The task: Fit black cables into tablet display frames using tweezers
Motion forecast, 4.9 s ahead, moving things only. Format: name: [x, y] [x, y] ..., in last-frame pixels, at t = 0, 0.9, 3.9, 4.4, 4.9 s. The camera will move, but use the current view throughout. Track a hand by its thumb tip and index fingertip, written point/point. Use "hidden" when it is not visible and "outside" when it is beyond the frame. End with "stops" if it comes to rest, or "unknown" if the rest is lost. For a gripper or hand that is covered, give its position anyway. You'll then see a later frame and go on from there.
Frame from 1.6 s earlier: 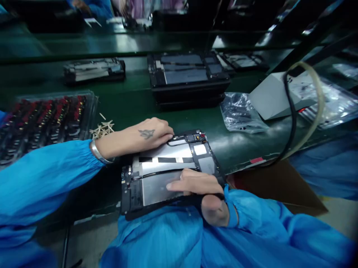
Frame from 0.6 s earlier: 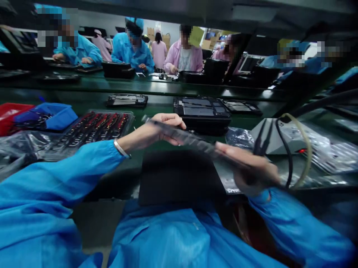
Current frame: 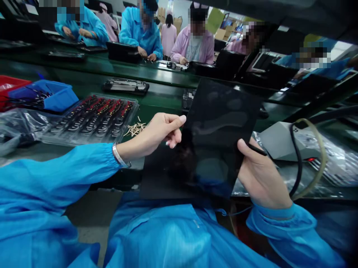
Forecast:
tablet display frame: [219, 138] hidden [178, 97] stops
black tweezers: [256, 150] hidden [190, 153] [333, 180] [301, 173]

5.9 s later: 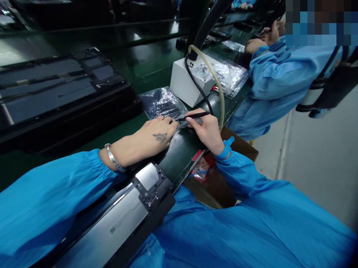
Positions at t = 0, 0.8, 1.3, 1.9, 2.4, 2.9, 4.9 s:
tablet display frame: [115, 220] hidden hidden [100, 223] [80, 255] [77, 258] outside
black tweezers: [193, 116] [331, 150] [312, 129] hidden [66, 172] [69, 172] outside
left hand: [168, 136]/[174, 130] [276, 128]/[279, 118] [275, 146]/[276, 124] [64, 198]/[77, 179] [52, 217]/[77, 197] [58, 216]/[79, 195] unknown
right hand: [185, 117]/[184, 116] [323, 143]/[313, 136] [320, 133]/[309, 130] unknown

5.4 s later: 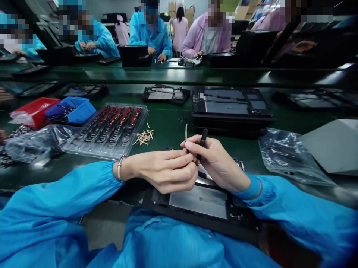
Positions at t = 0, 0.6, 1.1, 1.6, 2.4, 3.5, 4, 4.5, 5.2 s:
black tweezers: [202, 145] [200, 150] [202, 142] [209, 138] [218, 135] hidden [223, 145] [213, 149] [232, 160]
thin black flex cable: [186, 145] [184, 144] [182, 136] [190, 130] [195, 133] hidden [187, 155] [179, 140] [203, 157]
beige adhesive backing strip: [186, 132] [186, 136] [147, 131] hidden hidden hidden hidden hidden hidden
left hand: [187, 176]/[190, 175] [180, 145]/[178, 148] [140, 131]/[147, 131] [197, 130]/[190, 141] [191, 131]/[190, 132] [116, 207]/[121, 203] [182, 171]/[168, 166] [186, 141]/[186, 148] [174, 150]/[179, 142]
right hand: [185, 144]/[184, 146] [186, 148]/[184, 152] [186, 143]/[185, 148] [190, 136]/[188, 139] [196, 134]/[195, 140] unknown

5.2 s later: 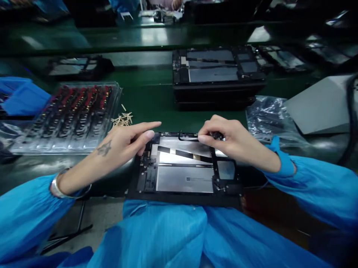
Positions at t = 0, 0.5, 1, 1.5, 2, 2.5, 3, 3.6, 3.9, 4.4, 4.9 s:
black tweezers: [218, 136] [224, 136] [223, 135] [221, 137] [221, 136] [223, 135] [219, 138] [216, 139] [216, 139] [215, 137] [201, 201]
thin black flex cable: [187, 137] [194, 139] [195, 139] [195, 140] [195, 139] [196, 139] [196, 139] [196, 139] [196, 138] [200, 137] [195, 139]
left hand: [153, 134]/[160, 123] [175, 144]/[181, 140] [175, 143]/[180, 137] [176, 145]/[182, 141] [174, 145]/[181, 146] [176, 144]/[183, 145] [177, 143]/[188, 140] [176, 145]/[188, 140] [177, 145]/[189, 140] [187, 141]/[199, 139] [194, 132]/[191, 136]
right hand: [201, 138]/[202, 143] [208, 139]/[209, 144] [207, 138]/[209, 143] [209, 139]/[209, 144] [208, 139]/[209, 144] [207, 138]/[209, 142] [207, 140]/[210, 144] [209, 141]/[210, 143] [210, 141]/[211, 144] [209, 135]/[215, 138] [208, 231]/[176, 176]

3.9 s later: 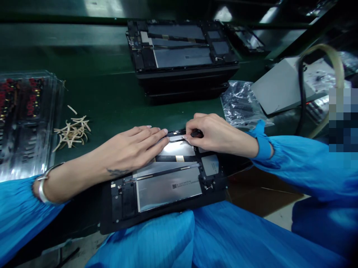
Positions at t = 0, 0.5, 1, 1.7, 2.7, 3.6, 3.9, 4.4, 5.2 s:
tablet display frame: [167, 173] [167, 173] [167, 175] [171, 172] [197, 126] [198, 128] [196, 132] hidden [165, 172]
black tweezers: [196, 133] [196, 134] [193, 225] [245, 163] [252, 135] [256, 140] [255, 144] [223, 165] [189, 188]
left hand: [155, 151]/[168, 141] [166, 143]/[180, 137] [173, 131]/[170, 134] [171, 110]/[167, 100] [148, 97]/[136, 125] [146, 107]/[144, 126] [145, 105]/[137, 129] [156, 109]/[148, 98] [107, 171]/[107, 151]
right hand: [191, 137]/[192, 140] [190, 132]/[196, 134] [206, 266]/[158, 200] [209, 176]/[202, 180] [225, 126]/[219, 107] [230, 128]/[222, 103] [227, 131]/[218, 110] [233, 155]/[245, 120] [181, 204]/[167, 198]

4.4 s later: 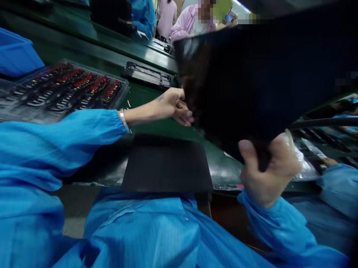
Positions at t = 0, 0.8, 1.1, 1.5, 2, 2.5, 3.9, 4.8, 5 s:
tablet display frame: [257, 82] [173, 167] [173, 158] [230, 41] [227, 90] [229, 89] hidden hidden hidden
tablet display frame: hidden hidden hidden [206, 73] [206, 73] [206, 73] hidden [193, 152] [188, 156]
black tweezers: [220, 165] [192, 180] [206, 178] [243, 135] [247, 140] [243, 130] [254, 122] [282, 171] [272, 168]
black foam pad: [167, 165] [167, 165] [166, 192] [203, 64] hidden hidden hidden hidden hidden
left hand: [195, 118]/[191, 112] [141, 145]/[139, 136] [145, 147]/[135, 110] [199, 36]/[198, 9] [222, 75]/[218, 76] [181, 61]/[186, 58] unknown
right hand: [230, 146]/[237, 126] [181, 192]/[175, 181] [189, 189]/[186, 177] [241, 127]/[237, 120] [229, 142]/[233, 129] [242, 126]/[239, 120] [267, 123]/[258, 115] [275, 165]/[270, 161] [264, 163]/[259, 160]

